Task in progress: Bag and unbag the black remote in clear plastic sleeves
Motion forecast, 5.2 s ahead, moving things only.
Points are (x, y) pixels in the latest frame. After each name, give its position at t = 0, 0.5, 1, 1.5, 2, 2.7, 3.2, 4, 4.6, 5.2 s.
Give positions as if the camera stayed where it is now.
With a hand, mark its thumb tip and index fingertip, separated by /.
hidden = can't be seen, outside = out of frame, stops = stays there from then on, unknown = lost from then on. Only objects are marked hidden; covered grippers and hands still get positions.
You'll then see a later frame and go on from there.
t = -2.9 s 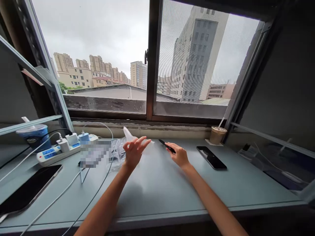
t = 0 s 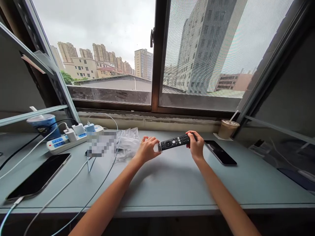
black remote control: (176, 142) (160, 148) (168, 140) (156, 148) (149, 153) (170, 140) (170, 142) (170, 142) (170, 142) (168, 137)
clear plastic sleeve: (145, 146) (139, 143) (157, 142) (145, 147) (138, 152) (166, 138) (165, 140) (165, 140) (165, 140) (164, 135)
light blue charging cable: (81, 210) (81, 210) (81, 210) (81, 210) (81, 210) (81, 210) outside (23, 226) (39, 188) (50, 192)
left hand: (159, 150)/(159, 145) (160, 148)/(159, 146) (156, 146)/(156, 144) (154, 148)/(155, 148) (159, 153)/(159, 151) (130, 143)/(115, 141) (86, 148)/(79, 150) (102, 158)/(91, 154) (103, 157)/(92, 150) (157, 152)/(161, 141)
right hand: (189, 134)/(186, 135) (166, 146)/(161, 143) (183, 131)/(172, 133) (169, 146)/(165, 138) (164, 149)/(162, 145) (178, 141)/(176, 138) (133, 145)/(128, 143) (112, 142)/(109, 137) (151, 143)/(149, 139) (169, 140)/(171, 135)

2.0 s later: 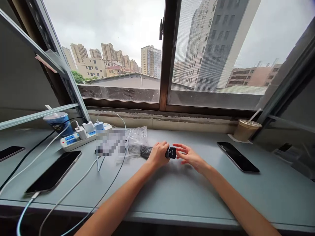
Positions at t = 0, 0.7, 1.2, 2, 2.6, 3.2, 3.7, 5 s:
black remote control: (157, 153) (180, 140) (180, 143) (180, 143) (180, 143) (178, 137) (175, 140) (156, 147)
clear plastic sleeve: (147, 152) (175, 138) (174, 140) (174, 140) (174, 140) (174, 134) (175, 140) (160, 144)
light blue charging cable: (89, 214) (89, 214) (7, 184) (45, 224) (57, 186) (65, 193) stops
left hand: (169, 154)/(168, 152) (138, 143)/(123, 140) (96, 146)/(90, 147) (111, 157)/(101, 152) (111, 155)/(101, 148) (166, 153)/(171, 141) (165, 154)/(163, 140) (159, 151)/(160, 144)
right hand: (174, 151)/(172, 146) (189, 142)/(186, 138) (141, 145)/(136, 143) (120, 141)/(117, 135) (160, 143)/(158, 139) (179, 140)/(181, 135) (187, 127)/(191, 125) (177, 131)/(178, 135)

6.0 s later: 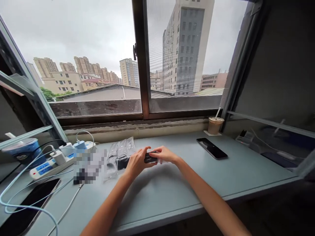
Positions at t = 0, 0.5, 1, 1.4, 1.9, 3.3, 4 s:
black remote control: (140, 159) (161, 148) (158, 153) (154, 154) (157, 153) (162, 151) (156, 149)
clear plastic sleeve: (141, 159) (159, 147) (157, 152) (154, 155) (157, 153) (161, 149) (156, 148)
black remote control: hidden (129, 153) (149, 156) (146, 157) (149, 155) (148, 156) (127, 156)
clear plastic sleeve: hidden (131, 154) (149, 156) (146, 158) (150, 157) (148, 156) (127, 156)
bunch of remotes in clear plastic sleeves: (118, 156) (121, 155) (143, 156) (143, 159) (142, 158) (140, 156) (115, 161)
left hand: (155, 162)/(151, 149) (130, 156)/(127, 149) (150, 158)/(148, 151) (145, 153)/(146, 148) (134, 147)/(133, 143) (156, 159)/(156, 153) (158, 157)/(154, 144)
right hand: (149, 154)/(148, 156) (164, 142)/(159, 141) (159, 150)/(159, 148) (153, 152)/(151, 145) (159, 146)/(158, 142) (160, 151)/(161, 148) (161, 138)/(161, 137)

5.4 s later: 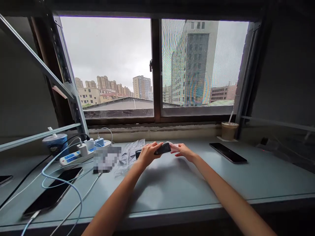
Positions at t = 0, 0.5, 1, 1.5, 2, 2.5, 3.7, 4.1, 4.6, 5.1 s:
black remote control: (157, 150) (154, 148) (164, 142) (183, 142) (182, 142) (180, 145) (186, 147) stops
clear plastic sleeve: (158, 149) (157, 148) (161, 143) (160, 142) (178, 161) (178, 165) (170, 160) (170, 157) (171, 160) (171, 160)
black remote control: (142, 150) (142, 150) (142, 150) (142, 150) (142, 150) (142, 150) (144, 153) (153, 157) (152, 156) (144, 148)
clear plastic sleeve: (142, 150) (142, 150) (142, 150) (142, 150) (142, 150) (142, 150) (144, 153) (157, 161) (156, 158) (150, 146)
left hand: (159, 154)/(163, 144) (157, 152)/(161, 144) (152, 150)/(153, 143) (156, 142)/(157, 140) (168, 164)/(173, 155) (167, 161)/(172, 157) (151, 152)/(148, 153) (154, 149)/(156, 150) (157, 163)/(165, 156) (156, 148)/(158, 140)
right hand: (168, 144)/(169, 150) (168, 144)/(166, 146) (179, 136)/(178, 139) (197, 137)/(191, 139) (196, 139)/(192, 138) (184, 144)/(187, 144) (166, 165)/(165, 159) (169, 155)/(167, 155) (169, 149)/(168, 147) (168, 149)/(166, 148)

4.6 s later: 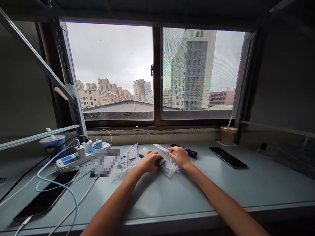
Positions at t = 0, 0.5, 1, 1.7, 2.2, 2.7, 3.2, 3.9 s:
black remote control: (152, 159) (143, 151) (144, 156) (146, 157) (145, 156) (148, 156) (159, 149) (176, 146)
clear plastic sleeve: (155, 161) (150, 149) (147, 155) (149, 157) (148, 155) (152, 155) (155, 149) (162, 156)
left hand: (156, 167)/(164, 159) (156, 152)/(158, 143) (158, 159)/(156, 153) (162, 158)/(159, 152) (161, 158)/(160, 150) (162, 158)/(163, 150) (152, 154)/(154, 148) (168, 164)/(174, 155)
right hand: (169, 152)/(167, 150) (168, 153)/(165, 152) (166, 150)/(165, 153) (165, 153)/(165, 152) (167, 153)/(167, 153) (165, 152)/(164, 157) (172, 145)/(172, 147) (180, 145)/(182, 142)

